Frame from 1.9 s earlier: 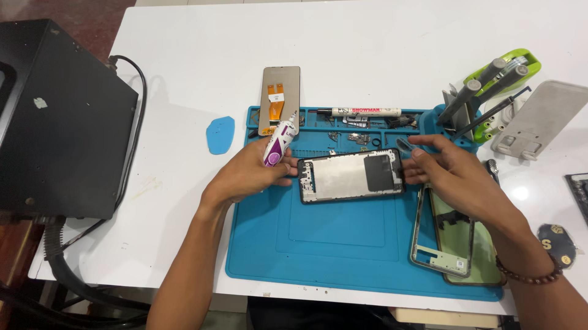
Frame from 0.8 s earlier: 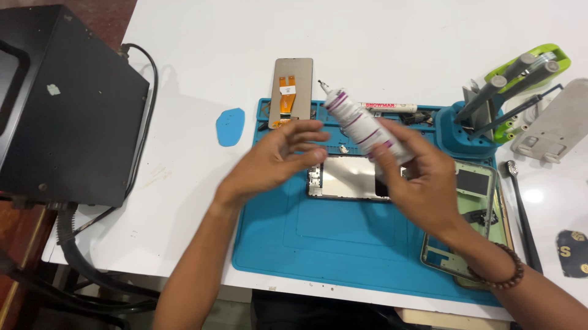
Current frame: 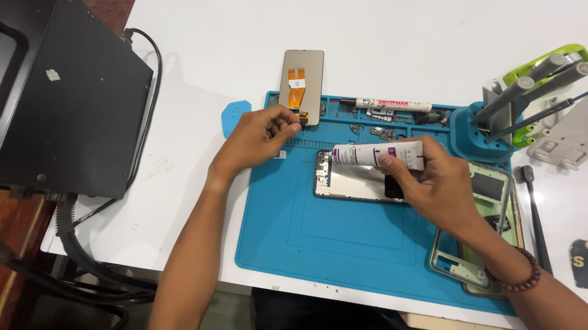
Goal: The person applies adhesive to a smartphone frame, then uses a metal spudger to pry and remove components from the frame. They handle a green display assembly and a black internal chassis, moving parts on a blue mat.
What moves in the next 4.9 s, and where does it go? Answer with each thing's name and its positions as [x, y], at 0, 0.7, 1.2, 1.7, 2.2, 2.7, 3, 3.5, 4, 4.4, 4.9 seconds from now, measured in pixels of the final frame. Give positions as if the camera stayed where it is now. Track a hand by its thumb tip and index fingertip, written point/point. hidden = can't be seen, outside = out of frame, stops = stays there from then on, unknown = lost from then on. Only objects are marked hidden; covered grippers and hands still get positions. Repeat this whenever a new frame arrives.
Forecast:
white and purple glue tube: [377, 155] [369, 158] [368, 158] [368, 159] [367, 160] [367, 159] [366, 160] stops
right hand: [386, 164]/[394, 156] [377, 161]/[391, 156] [375, 162]/[390, 157] [375, 163]/[388, 157] [375, 165]/[388, 158] stops

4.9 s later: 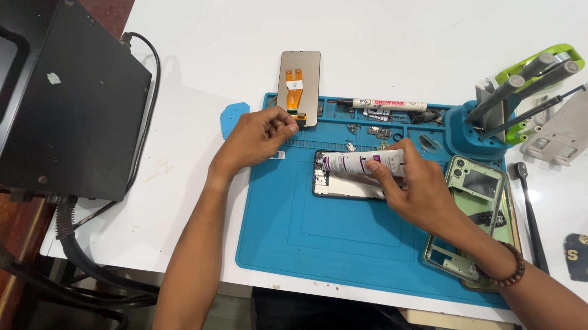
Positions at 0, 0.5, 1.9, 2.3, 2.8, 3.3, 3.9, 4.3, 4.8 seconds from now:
white and purple glue tube: [363, 163] [363, 165] [361, 170] [362, 171] [362, 171] [362, 173] [362, 175] stops
right hand: [370, 167]/[385, 160] [370, 169]/[383, 161] [369, 175]/[384, 168] [371, 176]/[384, 169] [371, 176]/[384, 169] [371, 177]/[385, 172] [371, 180]/[386, 173] stops

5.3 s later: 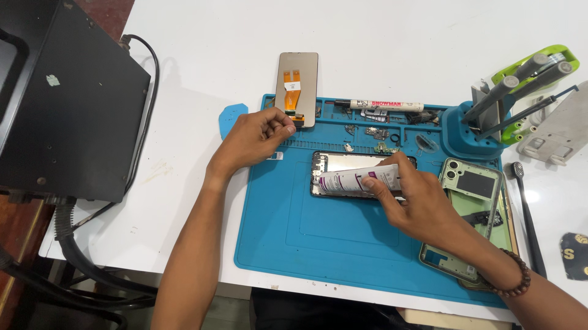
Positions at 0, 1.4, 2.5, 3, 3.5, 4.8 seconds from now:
white and purple glue tube: [359, 180] [359, 184] [358, 186] [404, 151] [385, 140] [263, 119]
left hand: [294, 132]/[288, 133] [294, 132]/[289, 133] [294, 133]/[289, 133] [292, 130]/[288, 130] [376, 169]/[383, 142] [278, 138]/[265, 135]
right hand: [368, 184]/[382, 174] [368, 188]/[382, 180] [367, 189]/[381, 182] [419, 152]/[421, 149] [400, 170]/[411, 150] [447, 168]/[450, 162]

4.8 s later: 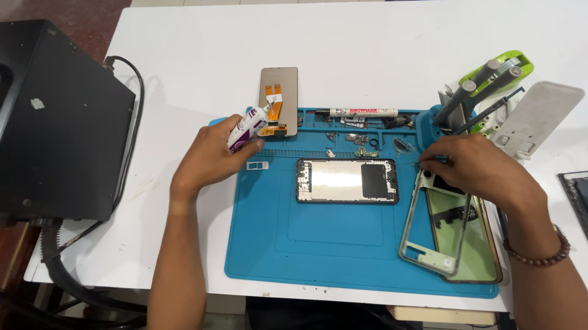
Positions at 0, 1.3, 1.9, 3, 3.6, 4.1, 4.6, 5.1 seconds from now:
white and purple glue tube: [246, 129] [287, 153] [306, 216] [314, 184] [322, 138] [329, 157] [209, 179] [200, 180]
black and silver phone chassis: [346, 181] [355, 179] [359, 174] [355, 174] stops
hollow green phone frame: [436, 221] [434, 221] [434, 221] [434, 221] [457, 212] [400, 192] [263, 196] [242, 195]
left hand: [262, 146]/[249, 144] [295, 178]/[297, 172] [327, 239]/[324, 227] [331, 205]/[334, 185] [342, 159]/[339, 152] [364, 184]/[352, 177] [241, 193]/[232, 195] [225, 196]/[211, 201]
right hand: [421, 167]/[424, 162] [422, 155]/[412, 143] [400, 119]/[389, 113] [450, 147]/[440, 133] [465, 197]/[463, 155] [413, 172]/[418, 135] [426, 172]/[441, 159] [437, 228]/[489, 193]

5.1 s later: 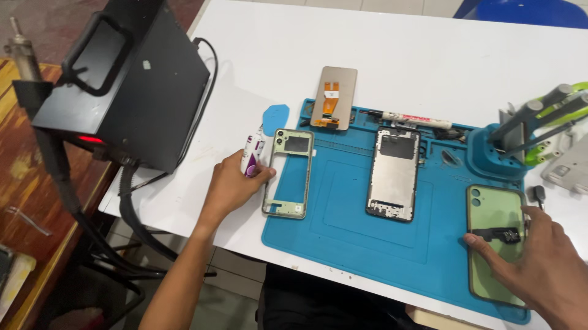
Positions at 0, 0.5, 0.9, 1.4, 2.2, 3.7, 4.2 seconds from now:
white and purple glue tube: [253, 154] [253, 156] [257, 157] [261, 160] [296, 170] [297, 156] [367, 150]
green phone back cover: [497, 245] [492, 239] [475, 225] [464, 213] [463, 212] [457, 214] [479, 231]
black phone speaker module: [496, 236] [496, 236] [496, 236] [496, 236] [468, 205] [331, 164] [331, 164]
left hand: [273, 173]/[259, 175] [272, 172]/[259, 170] [272, 173]/[260, 172] [280, 177]/[269, 176] [317, 182]/[297, 183] [313, 162]/[299, 167] [379, 164]/[359, 165]
right hand: [473, 242]/[535, 217] [465, 236]/[523, 213] [450, 221]/[503, 197] [431, 213]/[488, 194] [474, 220]/[469, 194] [479, 212]/[491, 200] [498, 224]/[513, 216]

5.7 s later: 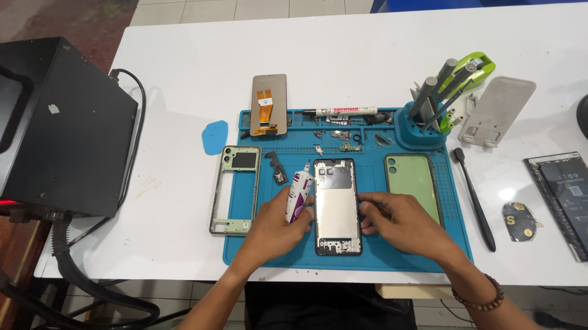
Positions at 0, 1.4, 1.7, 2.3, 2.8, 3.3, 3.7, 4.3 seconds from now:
white and purple glue tube: [299, 194] [283, 183] [224, 134] [231, 127] [249, 135] [326, 158] [332, 162] [331, 163]
small black glue cap: [245, 135] [245, 135] [245, 135] [263, 138] [278, 141] [380, 134] [377, 142] [374, 144]
left hand: [310, 210]/[309, 200] [293, 195]/[284, 184] [234, 148]/[226, 138] [240, 144]/[227, 133] [269, 143]/[256, 136] [342, 169]/[334, 148] [348, 177]/[338, 148] [348, 178]/[338, 151]
right hand: [364, 207]/[358, 201] [373, 187]/[369, 179] [335, 153]/[331, 148] [252, 149]/[248, 132] [277, 145]/[273, 131] [391, 131]/[376, 133] [387, 138]/[375, 141] [384, 140]/[372, 142]

